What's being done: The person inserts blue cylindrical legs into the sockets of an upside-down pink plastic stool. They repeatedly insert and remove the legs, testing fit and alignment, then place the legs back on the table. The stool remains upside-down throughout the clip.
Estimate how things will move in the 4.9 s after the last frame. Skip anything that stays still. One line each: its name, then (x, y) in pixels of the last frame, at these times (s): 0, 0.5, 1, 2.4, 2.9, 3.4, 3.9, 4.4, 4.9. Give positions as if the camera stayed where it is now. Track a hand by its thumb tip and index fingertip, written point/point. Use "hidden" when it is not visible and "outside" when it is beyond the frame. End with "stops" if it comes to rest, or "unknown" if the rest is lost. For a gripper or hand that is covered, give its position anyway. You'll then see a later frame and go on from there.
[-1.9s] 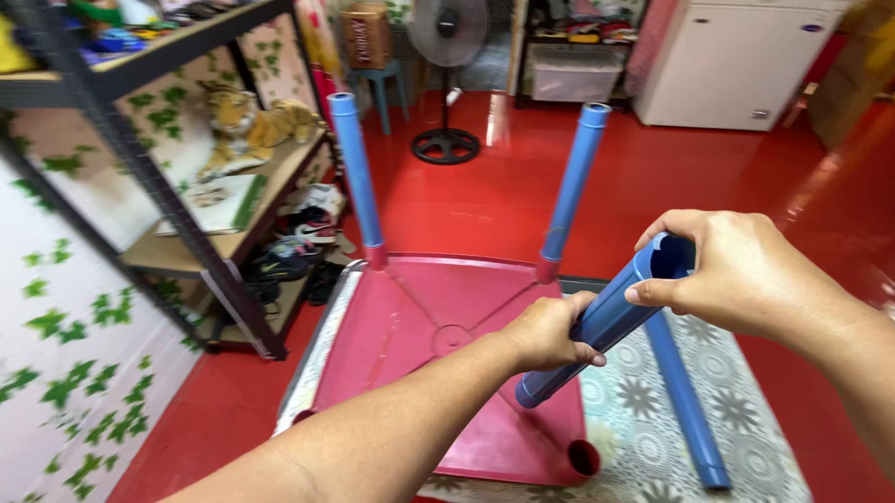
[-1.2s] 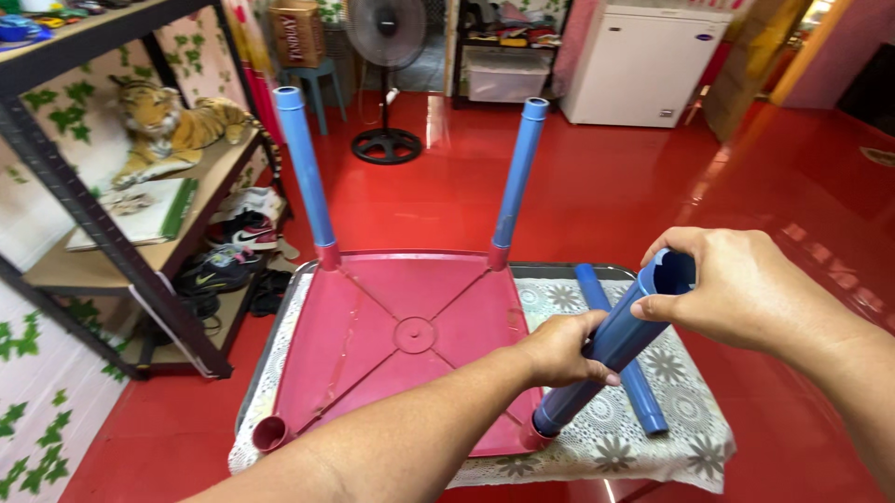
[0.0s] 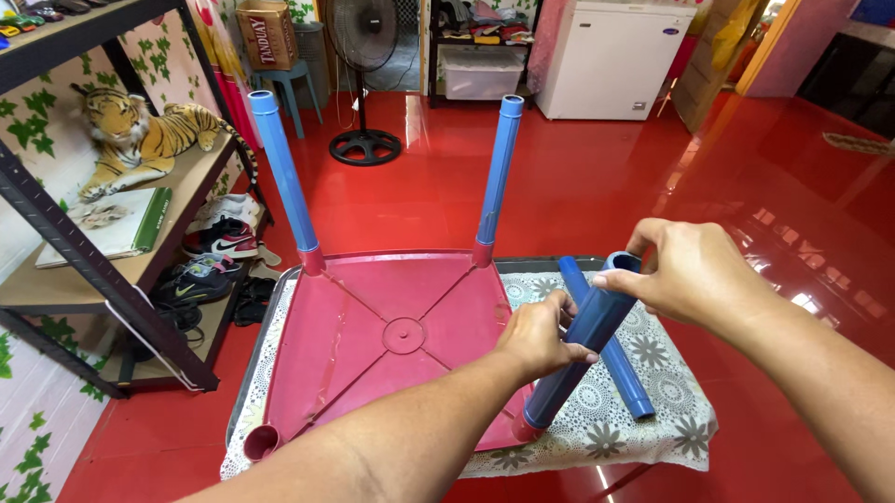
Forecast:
blue plastic stool leg: (580, 344) (588, 360) (617, 364) (619, 350) (619, 350) (619, 350) (619, 350) (619, 350) hidden
blue plastic stool leg: (611, 347) (611, 347) (611, 347) (611, 347) (616, 340) (644, 314) (631, 280) (534, 212) (363, 238)
left hand: (595, 365)/(573, 316) (602, 372)/(599, 320) (619, 384)/(580, 323) (668, 397)/(619, 330) (649, 381)/(606, 319) (697, 331)/(647, 268) (752, 213)/(684, 140) (546, 219)/(496, 142) (365, 275)/(356, 236)
right hand: (604, 291)/(640, 266) (630, 325)/(613, 278) (651, 331)/(625, 265) (669, 433)/(648, 372) (644, 444)/(627, 407) (680, 372)/(666, 354) (689, 259)/(685, 247) (602, 160)/(583, 147) (370, 165)/(363, 150)

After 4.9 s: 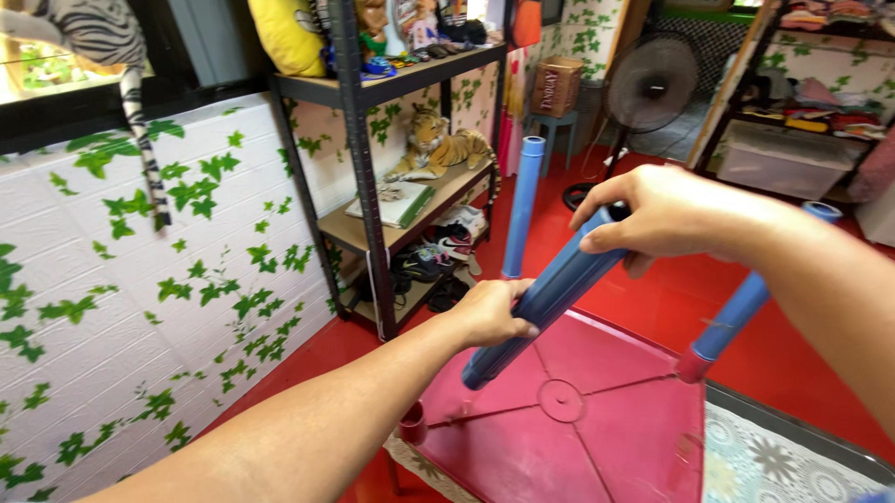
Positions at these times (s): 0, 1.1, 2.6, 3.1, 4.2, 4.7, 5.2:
blue plastic stool leg: (545, 298) (419, 331) (384, 343) (398, 344) (439, 402) stops
left hand: (535, 337)/(540, 297) (420, 365)/(418, 324) (397, 363)/(399, 325) (404, 368)/(389, 328) outside/(691, 471) outside outside
right hand: (583, 250)/(582, 231) (400, 288)/(418, 255) (378, 312)/(372, 280) (407, 313)/(402, 241) outside outside outside

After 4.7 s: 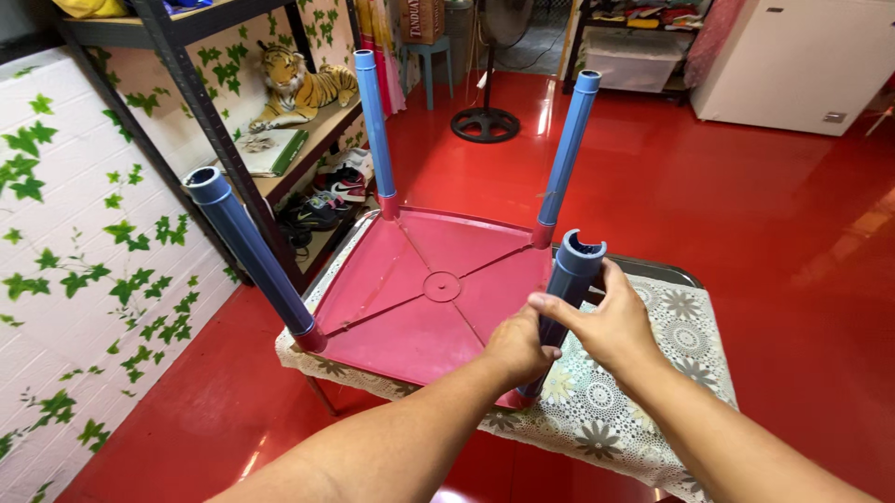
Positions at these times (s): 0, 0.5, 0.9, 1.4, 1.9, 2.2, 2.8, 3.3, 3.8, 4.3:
blue plastic stool leg: (557, 314) (560, 313) (561, 317) (544, 296) (551, 292) (587, 322) (588, 333) (589, 335) (593, 334) (609, 343)
left hand: (562, 358)/(538, 304) (554, 350)/(551, 311) (564, 358)/(563, 326) (515, 364)/(521, 379) (538, 379)/(550, 397) (532, 374)/(543, 393) (527, 379)/(537, 396) (528, 382)/(541, 397) stops
right hand: (535, 303)/(582, 258) (547, 262)/(575, 246) (546, 270)/(570, 243) (537, 264)/(551, 251) (543, 285)/(558, 257) (574, 340)/(555, 360) (554, 334)/(532, 346) (543, 334)/(528, 348) (556, 339)/(530, 352) (538, 347)/(537, 374)

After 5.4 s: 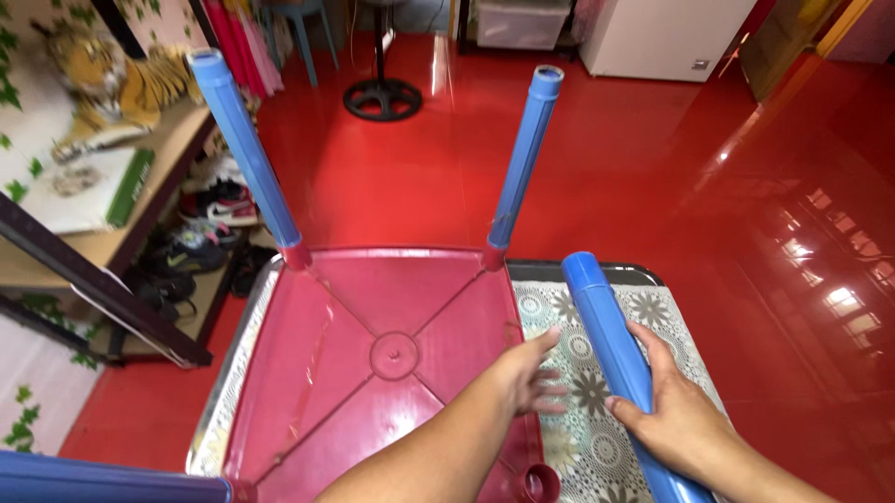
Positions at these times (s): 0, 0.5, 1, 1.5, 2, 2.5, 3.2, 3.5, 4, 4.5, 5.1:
blue plastic stool leg: (626, 377) (614, 351) (575, 383) (549, 391) (538, 369) stops
blue plastic stool leg: (523, 159) (523, 159) (523, 159) (523, 159) (523, 159) (523, 159) (531, 151) (533, 146) (529, 138) (532, 140) (545, 147)
left hand: (556, 334)/(548, 352) (636, 287)/(614, 303) (593, 305)/(558, 319) (531, 358)/(513, 381) (520, 364)/(508, 388) (510, 310)/(493, 333) (494, 225)/(480, 242) (494, 196)/(483, 205) (479, 222)/(481, 240) (483, 238)/(504, 252) (486, 243)/(506, 254)
right hand: (605, 401)/(635, 324) (620, 403)/(666, 342) (595, 453)/(603, 438) (566, 439)/(575, 444) (566, 443)/(568, 428) (570, 329)/(574, 316) (527, 106)/(558, 91) (524, 103)/(542, 82) (513, 101)/(538, 90) (529, 130)/(528, 106) (521, 165)/(495, 210)

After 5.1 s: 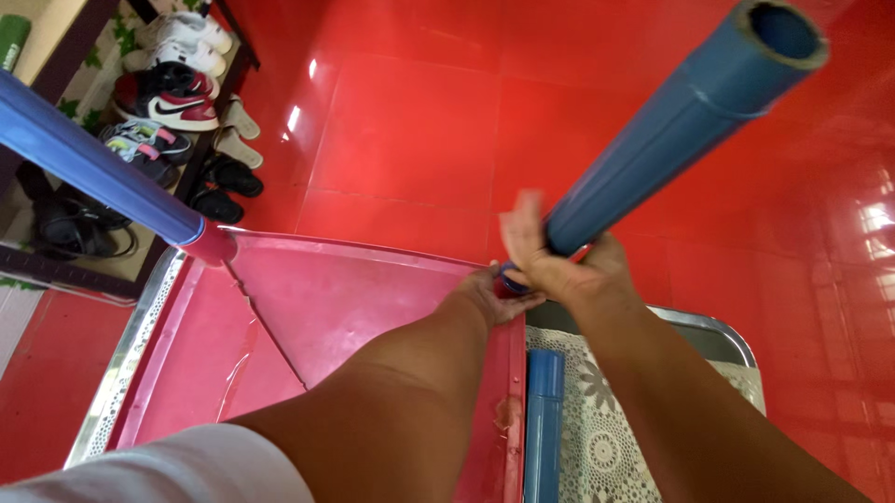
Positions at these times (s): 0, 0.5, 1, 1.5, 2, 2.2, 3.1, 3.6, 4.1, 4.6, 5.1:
blue plastic stool leg: (643, 154) (628, 176) (627, 169) (624, 169) (635, 177) (651, 175) (619, 132) (884, 167) (728, 341) outside outside
left hand: (495, 262)/(523, 280) (488, 272)/(503, 294) (494, 267)/(510, 277) (489, 271)/(510, 288) (490, 274)/(511, 289) (491, 274)/(511, 287) (477, 267)/(498, 289) (462, 216)/(472, 250) (701, 65)/(703, 124) (796, 329)/(738, 293) outside/(557, 498)
right hand: (583, 201)/(510, 269) (532, 224)/(513, 260) (555, 188)/(624, 163) (583, 216)/(584, 158) (590, 226)/(607, 161) (616, 239)/(603, 175) (677, 135)/(678, 80) (809, 250)/outside outside outside outside

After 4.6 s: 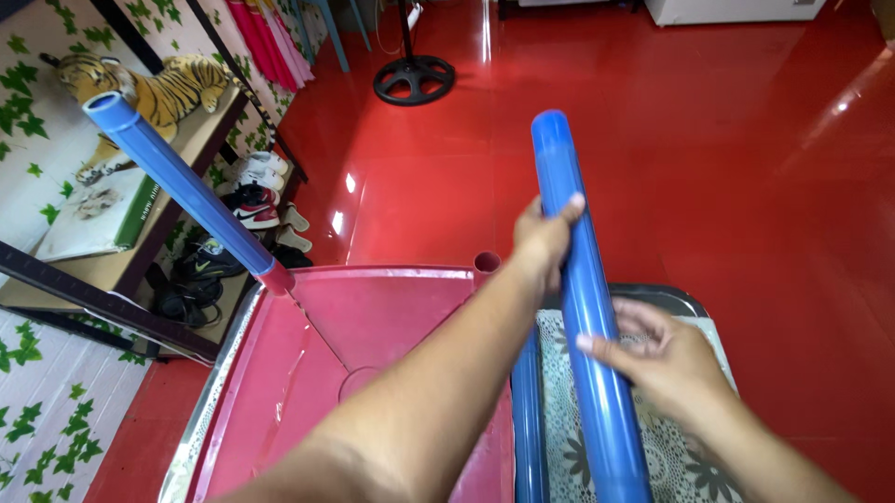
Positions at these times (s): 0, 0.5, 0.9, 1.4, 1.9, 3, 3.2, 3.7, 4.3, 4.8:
blue plastic stool leg: (527, 426) (527, 426) (531, 459) (508, 430) stops
blue plastic stool leg: (587, 300) (580, 432) (565, 447) (542, 426) stops
left hand: (579, 197)/(567, 198) (542, 390)/(526, 394) (540, 411)/(526, 418) (516, 405)/(496, 402) (467, 397)/(420, 386) outside outside outside outside outside
right hand: (590, 336)/(614, 311) (582, 492)/(600, 472) outside/(592, 489) outside/(606, 482) (582, 470)/(610, 420) outside/(153, 498) outside outside outside outside

